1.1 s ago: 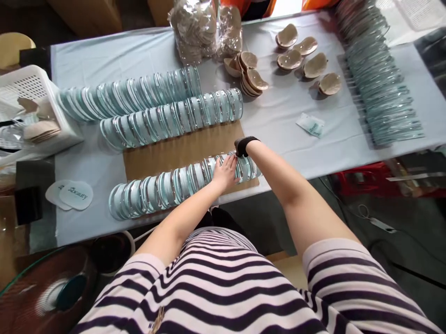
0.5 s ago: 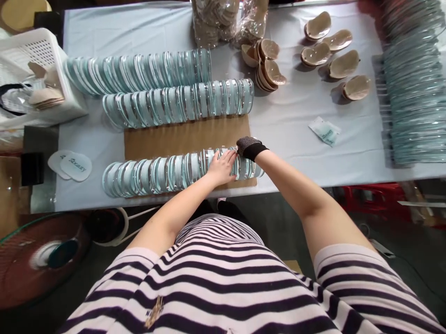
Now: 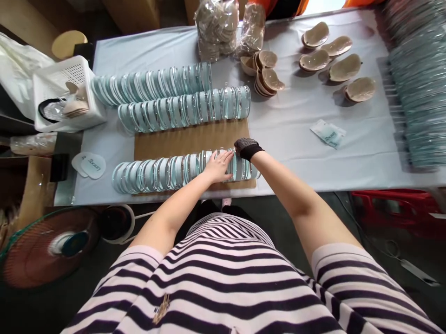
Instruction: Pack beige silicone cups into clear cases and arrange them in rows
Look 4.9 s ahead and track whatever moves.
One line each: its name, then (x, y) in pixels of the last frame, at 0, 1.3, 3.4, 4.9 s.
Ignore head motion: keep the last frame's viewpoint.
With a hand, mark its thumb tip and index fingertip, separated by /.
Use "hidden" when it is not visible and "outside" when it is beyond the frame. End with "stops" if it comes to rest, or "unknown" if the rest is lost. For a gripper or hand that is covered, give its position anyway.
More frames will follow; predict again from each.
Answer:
stack of white oval logo cards: (90, 165) (90, 165) (96, 158) (177, 171)
left hand: (232, 175)/(233, 155) (248, 173)/(248, 154) (90, 163)/(89, 160) (163, 180)/(170, 181)
right hand: (236, 151)/(236, 150) (249, 152)/(249, 149) (95, 158)/(102, 154) (180, 171)/(184, 173)

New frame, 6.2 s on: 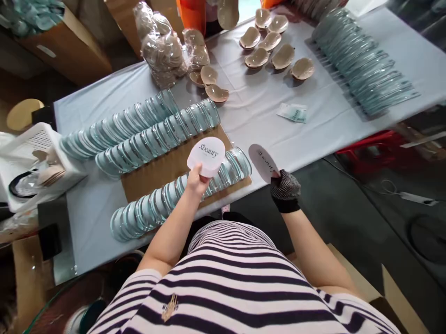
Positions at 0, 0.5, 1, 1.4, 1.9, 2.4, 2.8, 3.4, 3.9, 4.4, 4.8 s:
stack of white oval logo cards: (206, 155) (229, 142) (231, 143) (232, 142) (221, 143) (221, 145) (223, 145) (224, 145) (208, 153) (209, 149) (210, 149)
white oval logo card: (263, 162) (246, 167) (245, 168) hidden hidden hidden hidden hidden hidden hidden hidden
white oval logo card: hidden hidden hidden hidden (249, 154) (233, 173) (234, 171) hidden hidden hidden hidden
white oval logo card: hidden hidden hidden hidden hidden hidden hidden hidden (218, 148) (223, 183) (220, 177)
left hand: (204, 162)/(204, 156) (225, 147)/(225, 143) (227, 148)/(225, 142) (230, 148)/(227, 142) (219, 150)/(218, 144) (216, 149)/(215, 144) (218, 149)/(216, 144) (220, 150)/(218, 144) (210, 156)/(211, 152) (204, 153)/(203, 149) (205, 154)/(204, 149)
right hand: (271, 173)/(271, 171) (253, 175)/(256, 173) (247, 176)/(244, 174) (255, 151)/(253, 151) (255, 169)/(254, 166) (236, 182)/(240, 180) (236, 176)/(237, 176) (232, 174)/(232, 176) (230, 161)/(231, 157) (229, 196)/(231, 191) (223, 182)/(225, 181)

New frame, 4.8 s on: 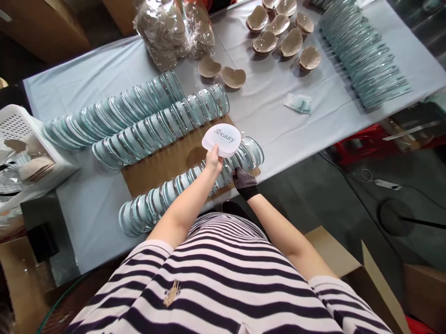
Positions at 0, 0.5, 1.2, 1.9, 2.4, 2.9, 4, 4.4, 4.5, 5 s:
stack of white oval logo cards: (222, 139) (223, 140) (207, 149) (208, 150) (208, 151) (205, 152) (194, 156) (194, 156) (195, 156) (180, 162)
white oval logo card: hidden hidden (233, 189) (222, 175) hidden hidden hidden hidden hidden hidden
white oval logo card: hidden hidden hidden hidden hidden (211, 149) (213, 183) hidden hidden hidden
left hand: (217, 144)/(214, 139) (219, 145)/(218, 140) (203, 153)/(201, 148) (204, 154)/(203, 149) (204, 155)/(203, 150) (202, 156)/(202, 152) (190, 160)/(189, 154) (190, 160)/(190, 155) (190, 160)/(190, 155) (185, 167)/(185, 164)
right hand: (236, 173)/(235, 172) (242, 152)/(242, 146) (244, 199)/(241, 193) (222, 187)/(221, 186) (216, 172)/(215, 178) (224, 166)/(227, 158) (213, 190)/(217, 189) (207, 191)/(206, 189) (206, 190)/(206, 190) (196, 172)/(198, 163)

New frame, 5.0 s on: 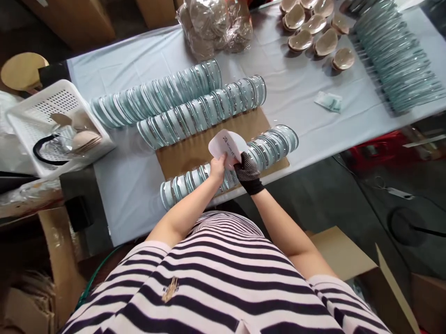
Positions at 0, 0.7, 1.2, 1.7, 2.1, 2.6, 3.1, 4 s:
stack of white oval logo cards: (220, 147) (216, 145) (216, 145) (217, 145) (217, 145) (205, 153) (201, 154) (200, 155)
white oval logo card: (232, 146) (241, 190) (231, 177) (230, 175) hidden hidden hidden hidden
white oval logo card: hidden hidden hidden hidden hidden (218, 153) (225, 193) (219, 182)
left hand: (225, 152)/(225, 150) (213, 148)/(211, 144) (214, 148)/(212, 144) (214, 148)/(212, 144) (214, 148)/(213, 145) (211, 159)/(212, 156) (198, 157)/(197, 154) (198, 159)/(197, 155)
right hand: (239, 156)/(238, 150) (248, 203)/(248, 199) (237, 189)/(239, 188) (231, 186)/(230, 186) (225, 179)/(224, 184) (223, 162)/(224, 154) (234, 205)/(235, 201) (221, 190)/(221, 189)

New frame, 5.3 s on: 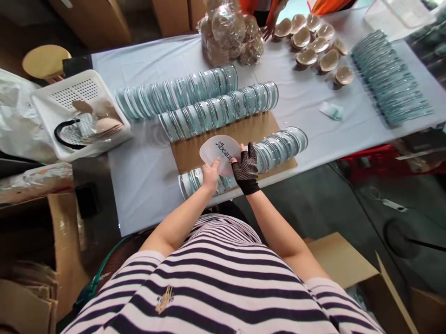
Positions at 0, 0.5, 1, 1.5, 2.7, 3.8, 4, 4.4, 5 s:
stack of white oval logo cards: (216, 154) (204, 151) (202, 151) (203, 153) (230, 155) (182, 158) stops
white oval logo card: (226, 151) (234, 199) (220, 178) (222, 181) hidden hidden hidden hidden hidden
left hand: (218, 157)/(217, 153) (203, 152)/(200, 150) (201, 153)/(199, 151) (201, 154)/(198, 151) (219, 160)/(214, 154) (183, 159)/(181, 156) (183, 159)/(181, 157) (184, 160)/(182, 157) (184, 156)/(182, 154)
right hand: (232, 159)/(238, 145) (242, 201)/(239, 193) (221, 186)/(224, 184) (222, 186)/(222, 185) (240, 165)/(243, 151) (207, 193)/(210, 187) (212, 192)/(214, 191) (206, 201)/(208, 196) (205, 183)/(209, 187)

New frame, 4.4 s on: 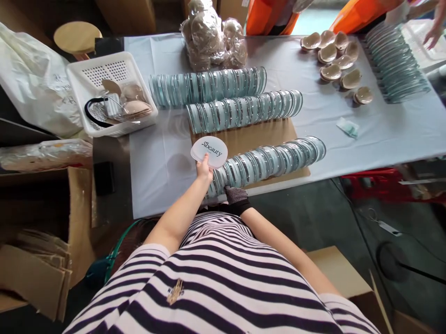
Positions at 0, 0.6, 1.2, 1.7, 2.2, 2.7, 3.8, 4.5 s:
stack of white oval logo cards: (210, 151) (210, 148) (218, 154) (205, 148) (202, 149) (202, 150) (168, 176) (200, 166)
row of clear cases: (263, 163) (263, 163) (263, 163) (263, 163) (263, 163) (263, 163) (256, 157) (258, 161)
white oval logo card: hidden hidden (228, 155) (226, 198) (217, 182) (216, 184) hidden hidden
left hand: (206, 154)/(204, 151) (207, 150)/(204, 148) (223, 158)/(221, 156) (202, 150)/(200, 147) (200, 150)/(199, 148) (201, 151)/(199, 148) (188, 171)/(183, 163) (280, 158)/(275, 141)
right hand: (222, 197)/(224, 192) (224, 179)/(227, 183) (233, 165)/(236, 151) (231, 207)/(227, 197) (222, 189)/(222, 189) (213, 197)/(214, 197) (226, 177)/(228, 180) (282, 158)/(281, 148)

